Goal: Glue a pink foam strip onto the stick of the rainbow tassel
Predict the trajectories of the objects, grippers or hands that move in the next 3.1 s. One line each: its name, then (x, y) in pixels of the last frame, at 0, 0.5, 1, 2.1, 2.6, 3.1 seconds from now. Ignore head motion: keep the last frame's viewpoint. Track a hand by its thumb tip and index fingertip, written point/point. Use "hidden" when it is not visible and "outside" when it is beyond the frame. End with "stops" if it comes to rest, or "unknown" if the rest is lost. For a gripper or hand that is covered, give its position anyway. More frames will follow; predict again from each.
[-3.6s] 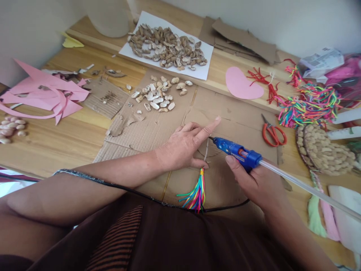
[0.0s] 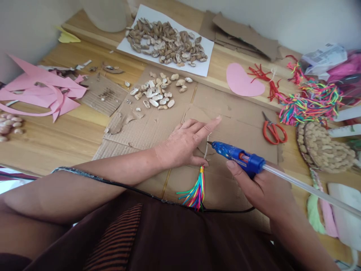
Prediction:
blue hot glue gun: (241, 157) (243, 159) (242, 157) (244, 166) stops
right hand: (230, 163)/(231, 168) (231, 164)/(231, 168) (230, 162)/(231, 166) (232, 173)/(229, 171) (231, 173)/(231, 176) (231, 170)/(231, 172)

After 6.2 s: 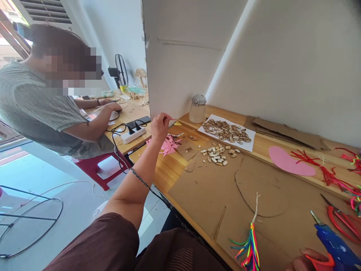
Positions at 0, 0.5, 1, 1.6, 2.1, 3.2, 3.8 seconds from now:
blue hot glue gun: hidden outside outside outside outside (351, 269) outside
pink foam strip: (172, 123) (216, 174) (251, 223) (254, 223) (262, 223) (257, 227) (257, 227)
left hand: (168, 117)/(168, 118) (227, 154)/(227, 152) (264, 204)/(262, 203) (263, 199)/(269, 201) (263, 195)/(272, 193) (259, 210)/(263, 205) (259, 208)/(269, 197)

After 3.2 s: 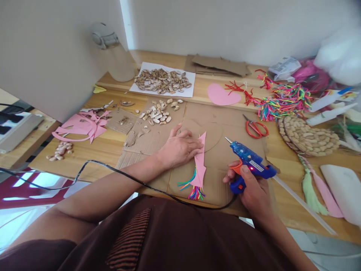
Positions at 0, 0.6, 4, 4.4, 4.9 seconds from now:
blue hot glue gun: (250, 161) (249, 163) (116, 123) stops
left hand: (199, 149)/(204, 143) (201, 147)/(207, 134) unknown
right hand: (241, 166)/(232, 166) (241, 166)/(231, 166) (150, 114)/(151, 112) (199, 149)/(194, 145) (200, 146)/(197, 147)

